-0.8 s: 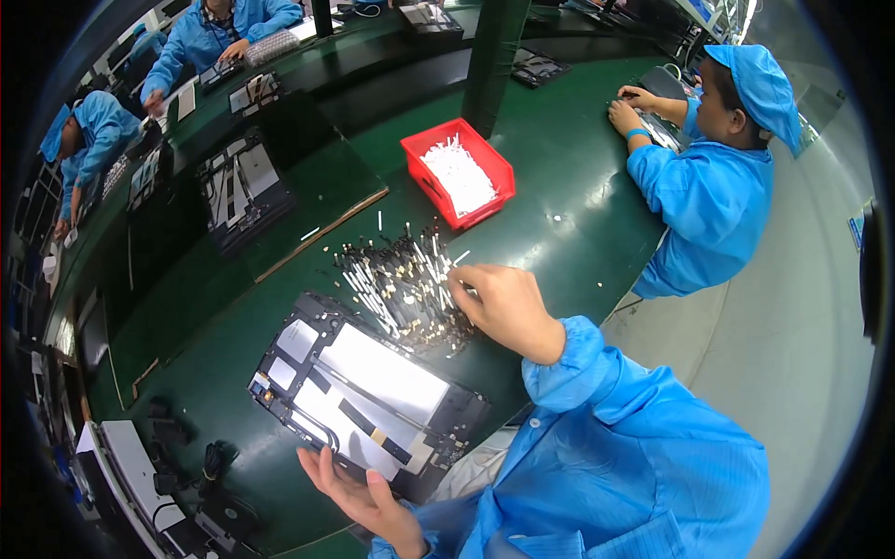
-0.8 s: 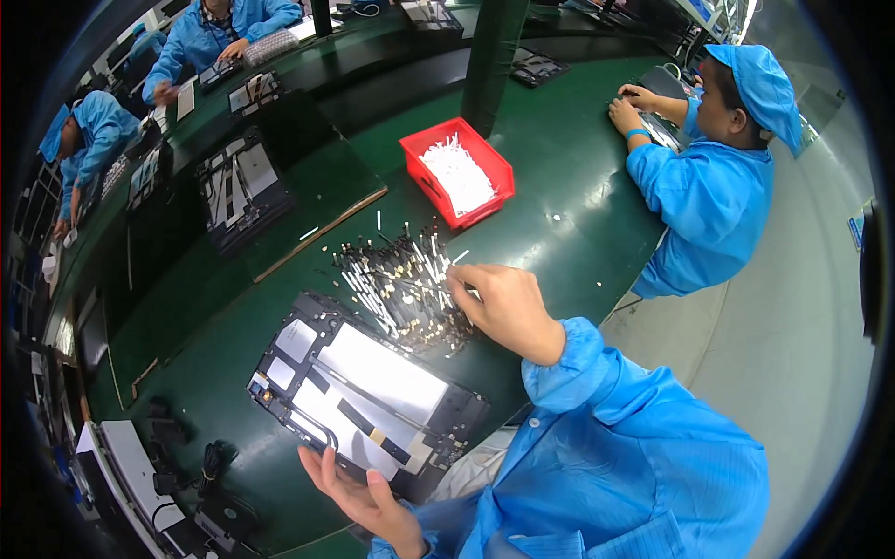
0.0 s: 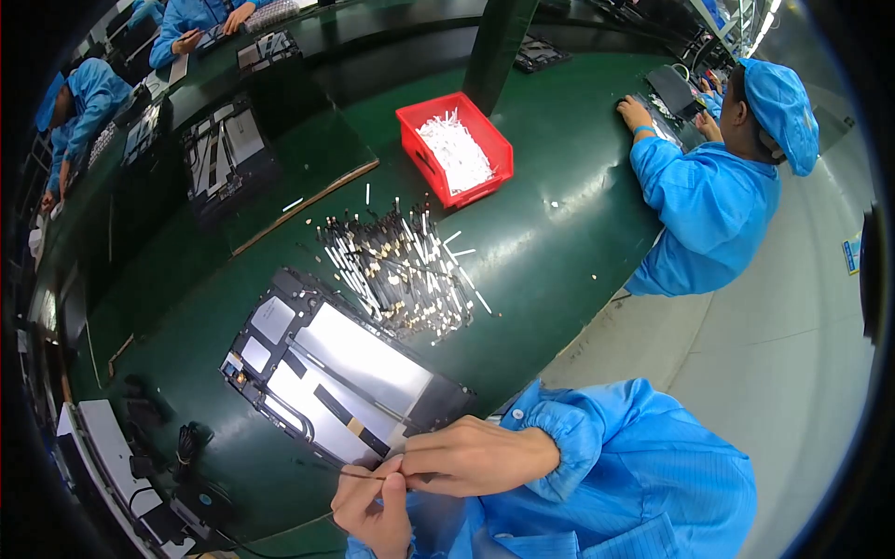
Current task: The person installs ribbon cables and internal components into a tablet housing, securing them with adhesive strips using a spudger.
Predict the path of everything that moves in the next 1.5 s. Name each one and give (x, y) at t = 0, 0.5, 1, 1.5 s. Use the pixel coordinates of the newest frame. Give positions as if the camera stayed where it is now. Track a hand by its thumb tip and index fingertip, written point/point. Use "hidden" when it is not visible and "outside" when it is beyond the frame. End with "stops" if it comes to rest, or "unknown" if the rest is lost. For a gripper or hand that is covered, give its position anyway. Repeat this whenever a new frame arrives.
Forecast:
thin black antenna cable: (366, 475) (395, 415) (428, 344) (412, 361)
left hand: (392, 474)/(392, 467) (369, 513)/(352, 488) (406, 512)/(366, 469) (353, 519)/(384, 493)
right hand: (415, 483)/(403, 471) (382, 460)/(373, 449) (404, 422)/(402, 412) (403, 418)/(403, 410)

